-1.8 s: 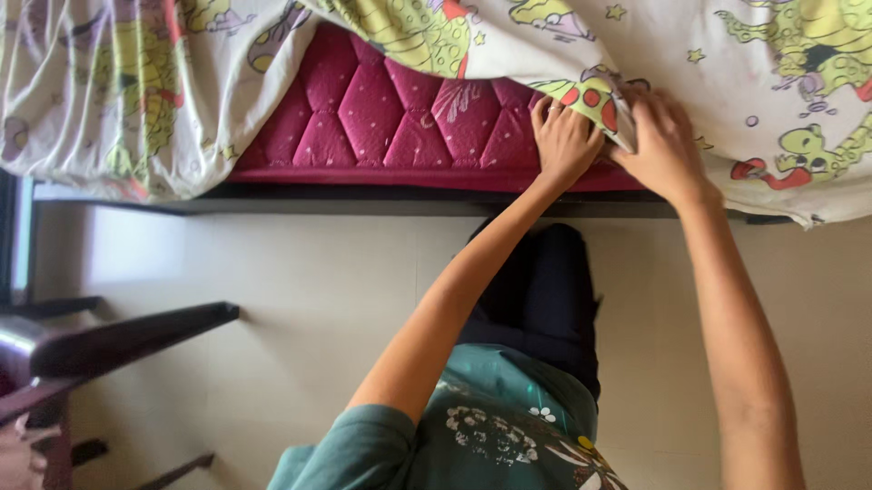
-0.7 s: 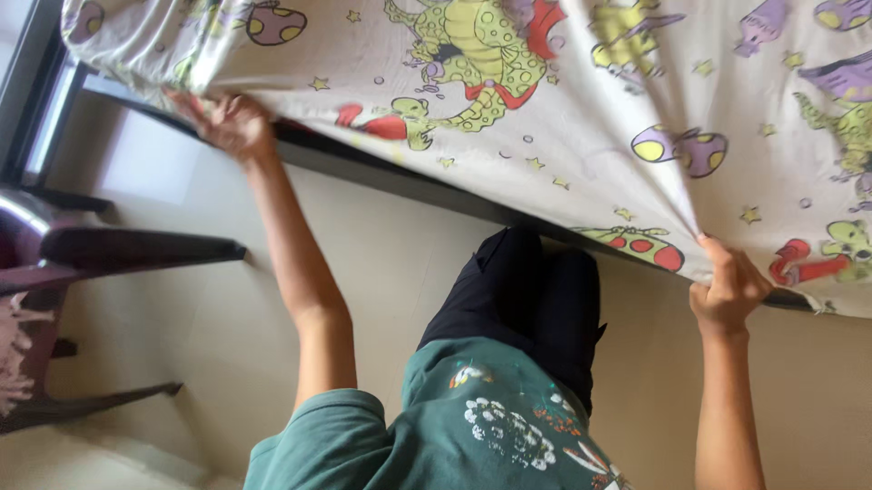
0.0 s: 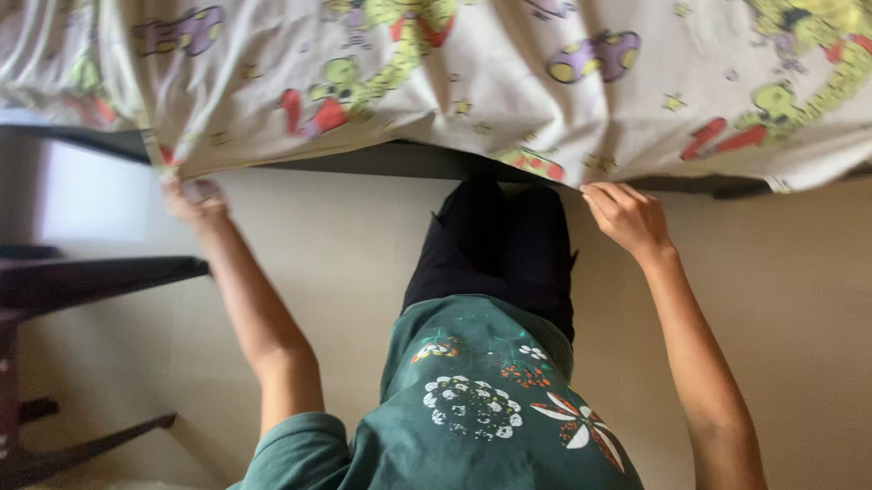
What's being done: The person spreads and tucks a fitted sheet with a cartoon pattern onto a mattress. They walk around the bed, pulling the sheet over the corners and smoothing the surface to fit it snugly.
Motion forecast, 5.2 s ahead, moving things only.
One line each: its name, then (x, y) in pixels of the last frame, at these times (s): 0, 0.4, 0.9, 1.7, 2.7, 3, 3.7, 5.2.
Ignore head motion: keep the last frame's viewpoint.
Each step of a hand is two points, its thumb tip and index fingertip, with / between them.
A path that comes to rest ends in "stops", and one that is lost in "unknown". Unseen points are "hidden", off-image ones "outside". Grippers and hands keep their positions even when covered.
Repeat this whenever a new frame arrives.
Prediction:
white cartoon-print bed sheet: (450, 75) (475, 79) (483, 42) (503, 0) (508, 0) outside (488, 28) (465, 69)
left hand: (164, 168)/(161, 164) (104, 167)/(89, 177) (315, 154)/(305, 144) (720, 175)/(738, 142) (738, 175)/(756, 147) (726, 182)/(736, 149) (673, 182)/(667, 150) (564, 158)/(561, 134)
right hand: (597, 190)/(592, 188) (728, 151)/(730, 152) (827, 161)/(788, 155) (847, 166)/(812, 152) outside/(845, 138) unknown

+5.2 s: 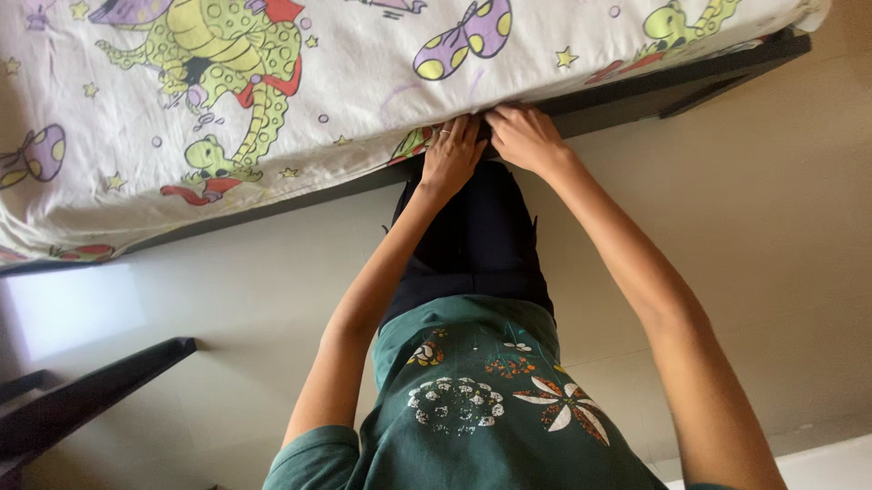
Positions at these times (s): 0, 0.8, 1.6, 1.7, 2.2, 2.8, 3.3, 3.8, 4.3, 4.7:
white cartoon-print bed sheet: (354, 82) (351, 94) (334, 92) (337, 97) (341, 100) (364, 99) (269, 83) (214, 40) (148, 42) (163, 108)
left hand: (484, 139)/(474, 115) (365, 155)/(361, 152) (340, 161)/(336, 156) (337, 163)/(337, 155) (257, 175)/(253, 177) (271, 180)/(253, 168) (152, 245)/(152, 237) (133, 233)/(127, 212) outside outside
right hand: (500, 129)/(492, 115) (457, 144)/(448, 128) (371, 166)/(362, 149) (363, 166)/(354, 147) (349, 167)/(353, 152) (309, 188)/(295, 169) (235, 228)/(224, 212) (245, 252)/(226, 227) (263, 253)/(248, 232) (265, 241)/(247, 222)

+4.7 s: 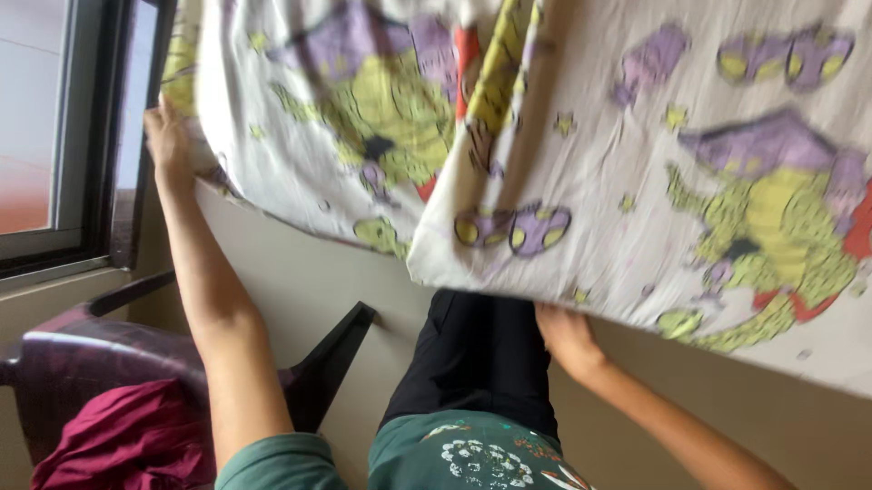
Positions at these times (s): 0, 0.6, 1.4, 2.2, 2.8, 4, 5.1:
white cartoon-print bed sheet: (559, 157) (535, 211) (518, 171) (526, 199) (528, 236) (547, 200) (522, 198)
left hand: (162, 95)/(182, 103) (237, 162)/(233, 161) (127, 94)/(124, 97) (186, 56)/(171, 54) (412, 260)/(422, 247) (332, 236)/(329, 225) (339, 212)/(341, 199)
right hand: (551, 315)/(546, 290) (542, 300)/(542, 263) (534, 305)/(536, 270) (539, 305)/(542, 272) (459, 289)/(458, 268) (388, 239)/(395, 221) (404, 248)/(406, 232)

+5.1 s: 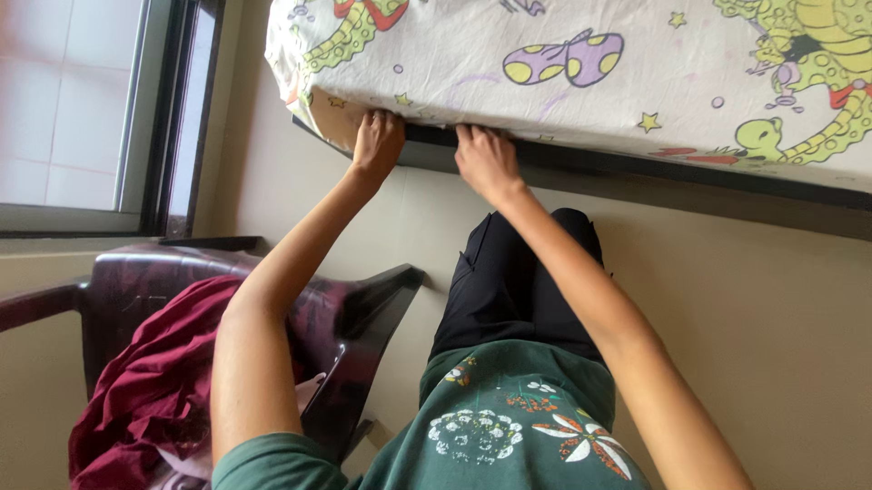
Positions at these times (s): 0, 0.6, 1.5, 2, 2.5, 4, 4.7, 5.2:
white cartoon-print bed sheet: (572, 75) (568, 72) (554, 81) (555, 74) (551, 85) (593, 81) (568, 79) (586, 58)
left hand: (392, 133)/(393, 119) (350, 128)/(352, 114) (341, 122)/(335, 108) (306, 123)/(323, 112) (330, 122)/(340, 116) (567, 171)/(583, 151) (611, 181)/(609, 155) (594, 186)/(612, 136)
right hand: (460, 146)/(461, 132) (447, 151)/(456, 139) (381, 144)/(369, 119) (367, 139)/(358, 117) (362, 162)/(356, 114) (634, 171)/(639, 167) (706, 200)/(732, 177) (698, 386)/(695, 366)

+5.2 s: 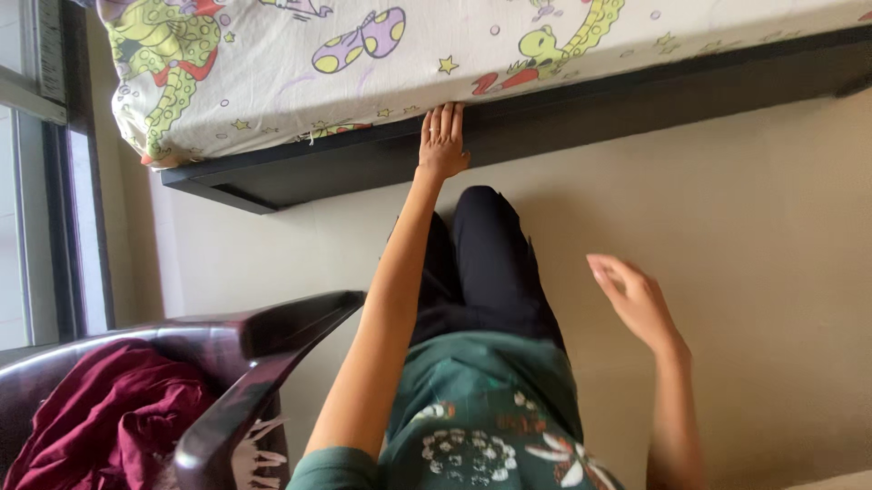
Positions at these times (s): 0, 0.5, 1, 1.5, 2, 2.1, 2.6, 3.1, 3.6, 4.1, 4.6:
white cartoon-print bed sheet: (422, 57) (478, 15) (524, 87) stops
left hand: (467, 152)/(457, 103) (465, 170)/(454, 117) (439, 299)/(438, 281) outside unknown
right hand: (596, 270)/(592, 256) (621, 309)/(610, 283) outside unknown

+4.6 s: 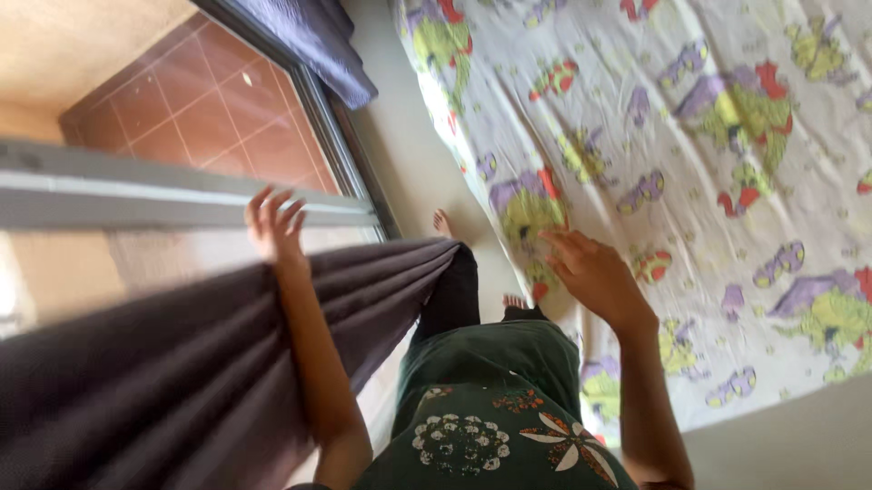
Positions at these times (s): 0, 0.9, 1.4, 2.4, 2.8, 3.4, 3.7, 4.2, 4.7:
white cartoon-print bed sheet: (674, 191) (674, 191) (674, 191) outside outside outside outside (464, 26) (461, 18)
left hand: (276, 201)/(275, 188) outside outside outside outside outside outside (400, 5)/(400, 11) (386, 7)/(381, 7)
right hand: (549, 259)/(544, 231) outside outside (441, 1)/outside outside (444, 8)/outside (450, 8)/outside (400, 3)/outside (402, 3)/(410, 0)

